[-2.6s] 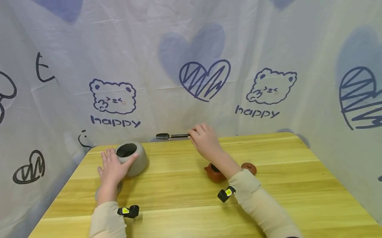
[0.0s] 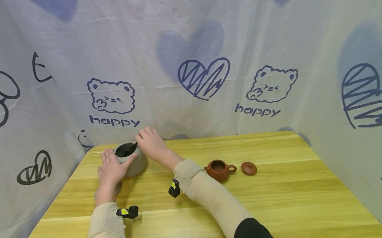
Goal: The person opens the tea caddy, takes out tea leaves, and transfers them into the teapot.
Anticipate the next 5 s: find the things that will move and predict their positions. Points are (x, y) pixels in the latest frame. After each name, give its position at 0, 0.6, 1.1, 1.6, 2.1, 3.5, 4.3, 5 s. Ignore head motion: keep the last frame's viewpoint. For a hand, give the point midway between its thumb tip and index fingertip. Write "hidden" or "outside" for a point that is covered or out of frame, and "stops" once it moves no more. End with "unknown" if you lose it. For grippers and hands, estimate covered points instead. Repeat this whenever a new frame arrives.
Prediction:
right hand: (140, 139) (138, 144) (137, 141) (134, 147) (134, 149) (142, 141) (146, 142) (147, 141)

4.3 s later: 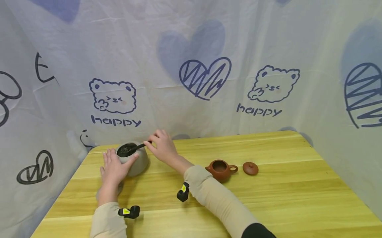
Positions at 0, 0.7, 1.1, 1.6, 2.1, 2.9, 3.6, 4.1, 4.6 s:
dark long-handled tea scoop: (141, 146) (140, 144) (141, 143) (150, 141) (165, 139) (198, 142) (227, 149) (241, 155) (240, 162)
right hand: (147, 142) (148, 140) (151, 139) (160, 137) (176, 137) (208, 140) (238, 148) (252, 154) (251, 160)

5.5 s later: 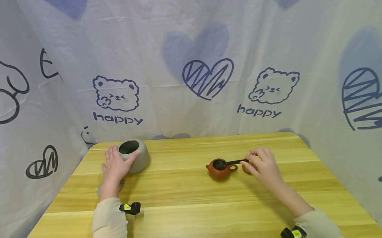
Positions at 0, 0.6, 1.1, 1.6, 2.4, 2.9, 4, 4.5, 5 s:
dark long-handled tea scoop: (235, 162) (236, 164) (238, 160) (239, 160) (243, 160) (238, 156) (198, 144) (181, 139) (166, 136)
right hand: (239, 159) (240, 162) (244, 157) (245, 159) (251, 159) (244, 156) (205, 143) (189, 136) (175, 133)

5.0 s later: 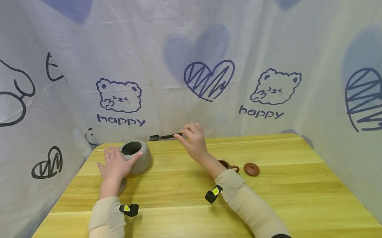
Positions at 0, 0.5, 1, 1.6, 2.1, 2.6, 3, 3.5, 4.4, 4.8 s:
dark long-handled tea scoop: (167, 137) (153, 137) (144, 140) (139, 143) (140, 145) (142, 145) (141, 144) (144, 142) (148, 142) (148, 142)
right hand: (176, 134) (162, 133) (150, 135) (142, 139) (141, 143) (144, 141) (145, 139) (150, 136) (156, 137) (156, 138)

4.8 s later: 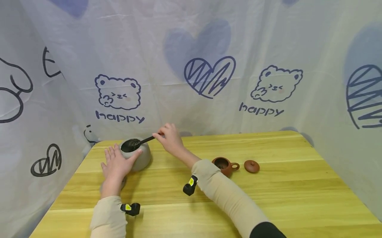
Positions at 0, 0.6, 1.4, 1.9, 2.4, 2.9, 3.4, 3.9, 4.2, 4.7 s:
dark long-handled tea scoop: (147, 139) (152, 136) (176, 133) (192, 137) (214, 144) (236, 150) (240, 158) (239, 161) (238, 162) (243, 160)
right hand: (156, 135) (162, 132) (185, 130) (202, 135) (224, 142) (245, 148) (249, 155) (247, 159) (244, 161) (248, 161)

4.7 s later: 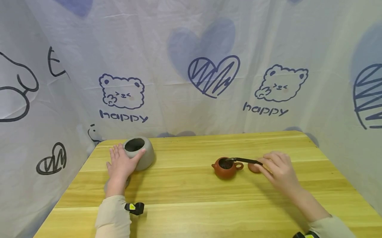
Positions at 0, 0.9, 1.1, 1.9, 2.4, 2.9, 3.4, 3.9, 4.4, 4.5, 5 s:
dark long-handled tea scoop: (247, 161) (249, 164) (252, 162) (275, 153) (282, 153) (287, 153) (284, 153) stops
right hand: (252, 162) (259, 166) (261, 165) (282, 156) (288, 156) (292, 156) (290, 158) (287, 160) (286, 159) (286, 157) (289, 149)

